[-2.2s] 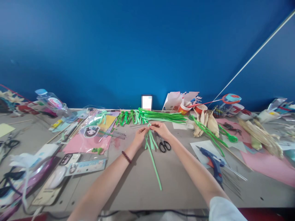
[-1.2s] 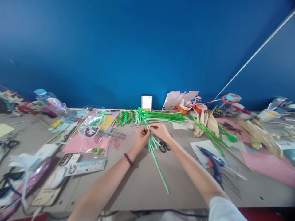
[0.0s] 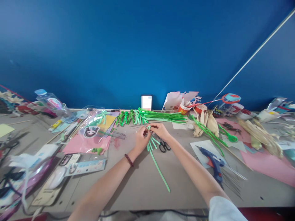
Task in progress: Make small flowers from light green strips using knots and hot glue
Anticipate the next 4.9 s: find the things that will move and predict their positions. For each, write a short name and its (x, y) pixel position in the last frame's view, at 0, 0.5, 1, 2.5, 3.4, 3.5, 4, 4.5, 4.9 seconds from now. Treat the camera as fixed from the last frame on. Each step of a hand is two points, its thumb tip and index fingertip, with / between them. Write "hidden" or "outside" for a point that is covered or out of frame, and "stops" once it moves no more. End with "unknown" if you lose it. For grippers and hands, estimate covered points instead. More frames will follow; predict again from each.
left hand: (150, 131)/(148, 135) (149, 131)/(147, 135) (150, 131)/(148, 135) (151, 130)/(148, 135) (149, 131)/(149, 135) (149, 131)/(149, 135) (150, 129)/(150, 129) stops

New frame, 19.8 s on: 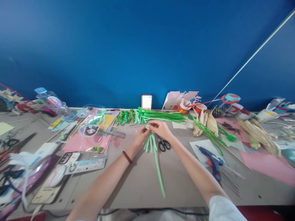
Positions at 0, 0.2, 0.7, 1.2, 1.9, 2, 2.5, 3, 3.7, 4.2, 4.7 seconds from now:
left hand: (153, 129)/(151, 128) (154, 129)/(151, 130) (154, 131)/(152, 134) (152, 129)/(151, 132) (152, 130)/(150, 134) (151, 131)/(150, 134) (150, 131)/(150, 134) (151, 131)/(150, 135) (151, 128)/(150, 132) (152, 129)/(153, 130) (151, 126)/(151, 127)
right hand: (150, 126)/(148, 125) (152, 126)/(149, 125) (153, 128)/(150, 127) (153, 125)/(149, 126) (153, 127)/(152, 128) (153, 128)/(151, 128) (152, 127)/(151, 128) (153, 128)/(152, 128) (155, 123)/(153, 122) (151, 127)/(149, 124) (152, 122)/(152, 124)

